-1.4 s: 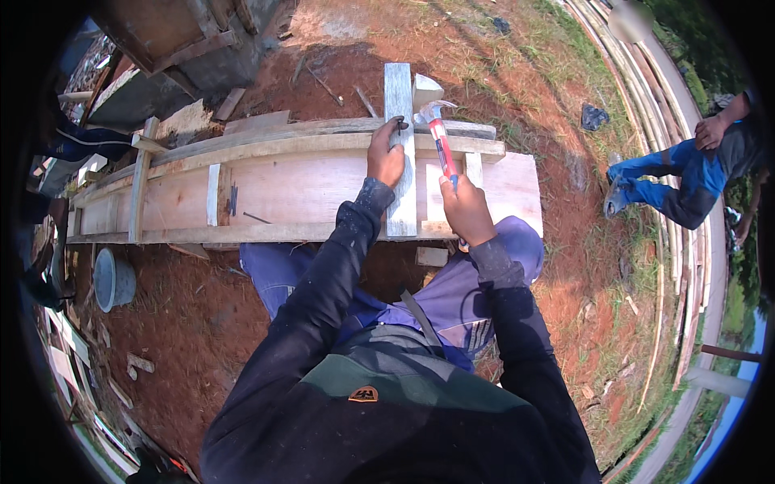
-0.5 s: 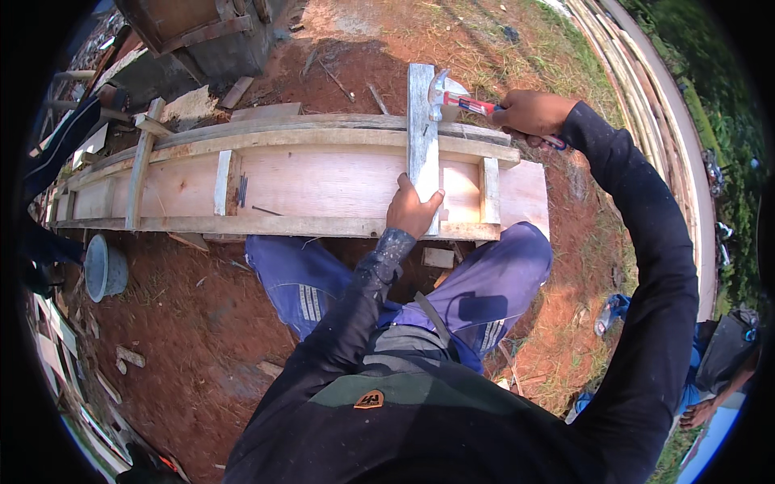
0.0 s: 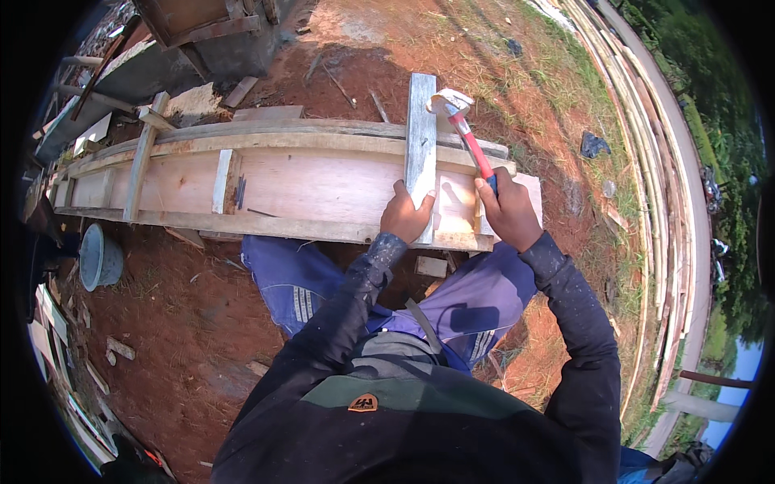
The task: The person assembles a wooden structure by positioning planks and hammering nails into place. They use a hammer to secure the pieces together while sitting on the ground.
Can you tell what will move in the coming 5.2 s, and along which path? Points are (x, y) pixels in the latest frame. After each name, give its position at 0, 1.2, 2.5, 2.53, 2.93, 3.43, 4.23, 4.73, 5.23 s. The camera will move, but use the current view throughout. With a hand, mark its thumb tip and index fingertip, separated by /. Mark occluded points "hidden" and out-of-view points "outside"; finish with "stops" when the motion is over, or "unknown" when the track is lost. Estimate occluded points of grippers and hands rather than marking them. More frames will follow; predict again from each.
claw hammer with red and blue handle: (470, 140) (463, 159) (504, 117) (503, 118) (480, 192) (463, 207) (453, 207) (447, 205) (460, 182)
dark steel nail: hidden hidden hidden hidden hidden hidden (300, 161) (402, 129) (418, 126)
left hand: (429, 196)/(404, 190) (417, 185)/(407, 185) (415, 180)/(411, 183) (414, 172)/(416, 177) (407, 151)/(423, 154) (253, 170)/(253, 171) (299, 147)/(303, 140) (409, 133)/(409, 137) (423, 130)/(418, 130)
right hand: (478, 184)/(491, 184) (472, 196)/(482, 203) (492, 166)/(484, 183) (493, 166)/(483, 184) (477, 219)/(468, 234) (463, 237)/(454, 251) (452, 244)/(450, 251) (446, 245)/(448, 249) (459, 223)/(460, 227)

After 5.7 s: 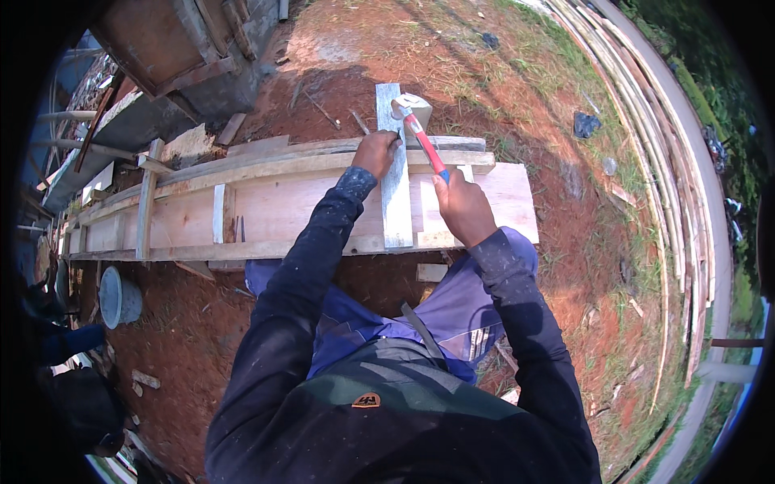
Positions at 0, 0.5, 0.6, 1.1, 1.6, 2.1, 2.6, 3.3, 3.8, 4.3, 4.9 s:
claw hammer with red and blue handle: (423, 139) (423, 149) (420, 154) (446, 88) (496, 96) (538, 95) (601, 68) (431, 157) (441, 154) (458, 152) (450, 207)
left hand: (398, 144)/(395, 144) (396, 146)/(394, 141) (389, 149)/(386, 138) (398, 145)/(395, 134) (395, 148)/(396, 140) (382, 181)/(374, 182) (386, 181)/(385, 190) (394, 182)/(392, 190) (395, 181)/(392, 188) (396, 181)/(394, 189) (246, 211)/(246, 212)
right hand: (437, 177)/(454, 181) (440, 185)/(456, 192) (439, 192)/(456, 199) (457, 138)/(464, 149) (470, 160)/(475, 155) (488, 154)/(485, 157) (536, 120)/(517, 122) (453, 205)/(462, 200) (449, 207)/(462, 200) (457, 205)/(465, 202) (451, 247)/(453, 254)

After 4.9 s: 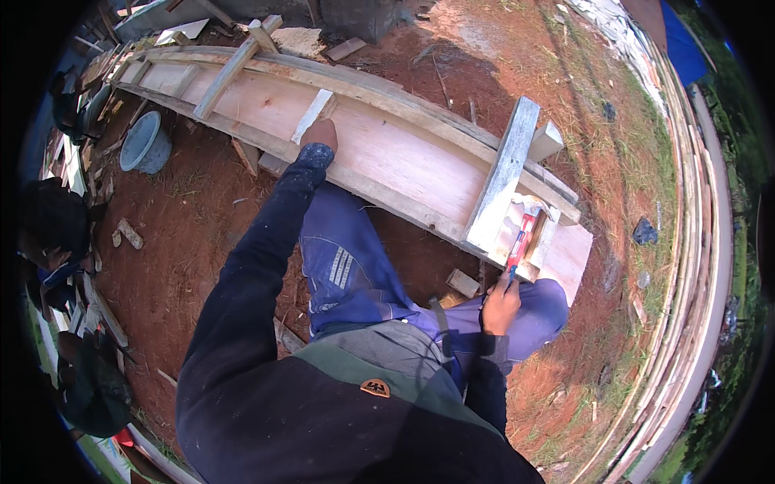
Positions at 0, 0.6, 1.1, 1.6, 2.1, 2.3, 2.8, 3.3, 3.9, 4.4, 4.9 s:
claw hammer with red and blue handle: (522, 240) (512, 235) (511, 234) (564, 172) (537, 112) (534, 87) (537, 100) (543, 113) (526, 58) (565, 29) (573, 25)
left hand: (329, 132)/(327, 132) (343, 117)/(343, 106) (510, 113)/(510, 106) (522, 122)/(518, 107) (521, 122)/(509, 106) (523, 124)/(508, 106) (524, 118)/(505, 99) (528, 124)/(514, 125) (526, 126)/(509, 118) (512, 204)/(481, 167) (512, 204)/(489, 174)
right hand: (505, 275)/(499, 280) (497, 274)/(494, 281) (500, 273)/(496, 282) (554, 224)/(554, 234) (560, 153)/(576, 164) (559, 143)/(575, 155) (561, 140)/(577, 157) (561, 141)/(578, 154) (552, 115)/(571, 131) (557, 93)/(574, 108) (563, 86)/(581, 96)

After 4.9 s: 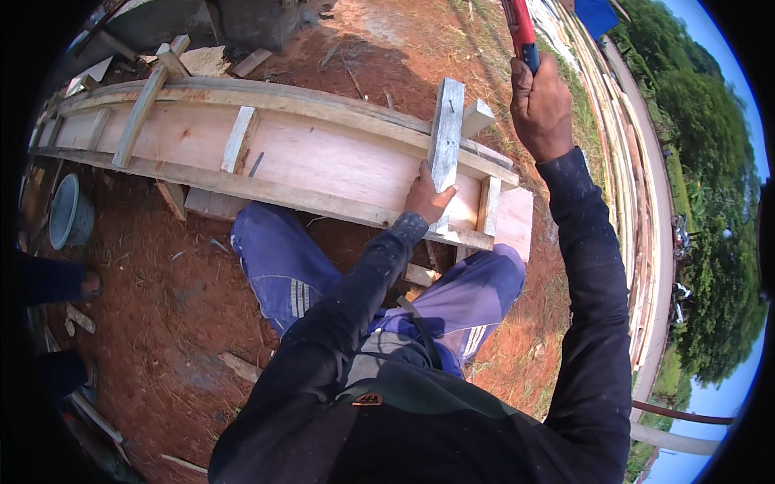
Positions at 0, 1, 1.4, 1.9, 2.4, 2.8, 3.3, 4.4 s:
claw hammer with red and blue handle: (517, 15) (519, 25) (485, 12) (518, 11) (523, 30) (502, 56) (480, 155) (475, 218)
left hand: (456, 190)/(427, 165) (454, 188)/(426, 160) (453, 187)/(423, 157) (450, 187)/(422, 157) (452, 186)/(424, 158) (453, 188)/(426, 159) (414, 157)/(397, 151) (288, 170)/(292, 164)
right hand: (509, 75)/(524, 81) (508, 88)/(522, 93) (498, 80)/(515, 89) (511, 82)/(526, 89) (511, 101)/(525, 108) (509, 120)/(521, 131) (476, 204)/(480, 212) (465, 260)/(464, 274)

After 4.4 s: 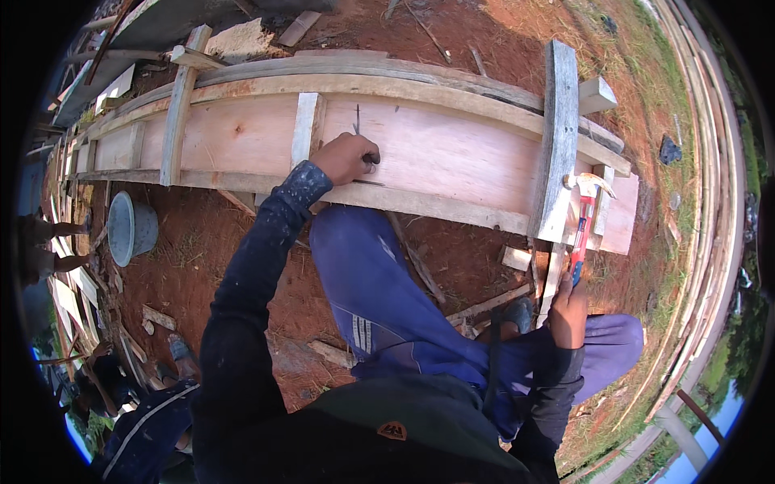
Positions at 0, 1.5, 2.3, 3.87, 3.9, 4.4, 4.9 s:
claw hammer with red and blue handle: (585, 224) (565, 209) (568, 204) (571, 211) (571, 208) (566, 203) (565, 204)
long steel nail: (369, 183) hidden hidden (363, 151) (363, 151) (353, 150) (530, 96)
long steel nail: hidden hidden hidden (397, 131) (419, 112) stops
left hand: (369, 163)/(373, 154) (369, 168)/(369, 164) (432, 150)/(406, 152) (347, 86)/(331, 102) (341, 84)/(329, 99) (336, 127)/(328, 131) (516, 75)/(517, 75)
right hand: (570, 274)/(566, 284) (557, 258)/(560, 267) (560, 253)/(561, 262) stops

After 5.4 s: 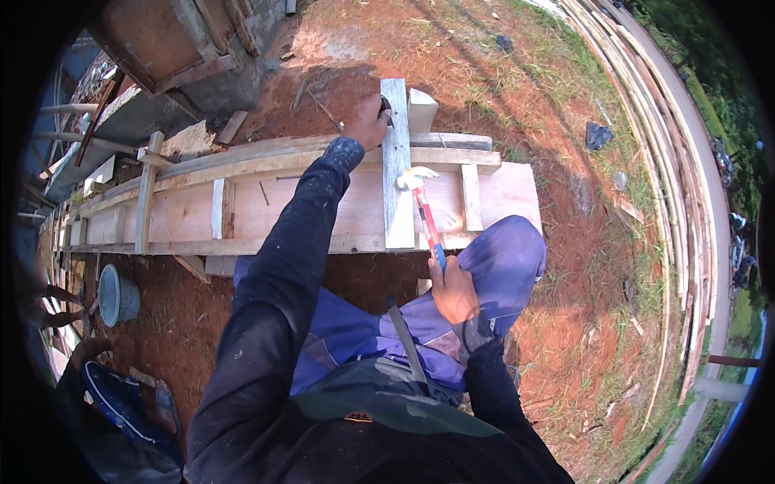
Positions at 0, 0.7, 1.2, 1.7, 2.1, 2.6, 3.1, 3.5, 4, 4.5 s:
claw hammer with red and blue handle: (426, 214) (461, 126) (460, 78) (420, 119) (485, 39) (476, 43) (444, 82) (413, 151) outside outside
left hand: (388, 113)/(384, 110) (392, 116)/(390, 115) (393, 114)/(389, 115) (396, 113)/(394, 112) (397, 114)/(395, 112) (398, 113)/(395, 113) (394, 116)/(392, 109) (386, 182)/(373, 171) (405, 208)/(387, 187) (402, 207)/(384, 186)
right hand: (432, 264)/(445, 273) (448, 197)/(458, 195) (451, 160)/(464, 154) (433, 168)/(451, 177) (454, 124)/(472, 133) (463, 125)/(475, 140) (452, 147)/(465, 163) (437, 185)/(451, 192) (498, 42)/(492, 71) (540, 19)/(519, 44)

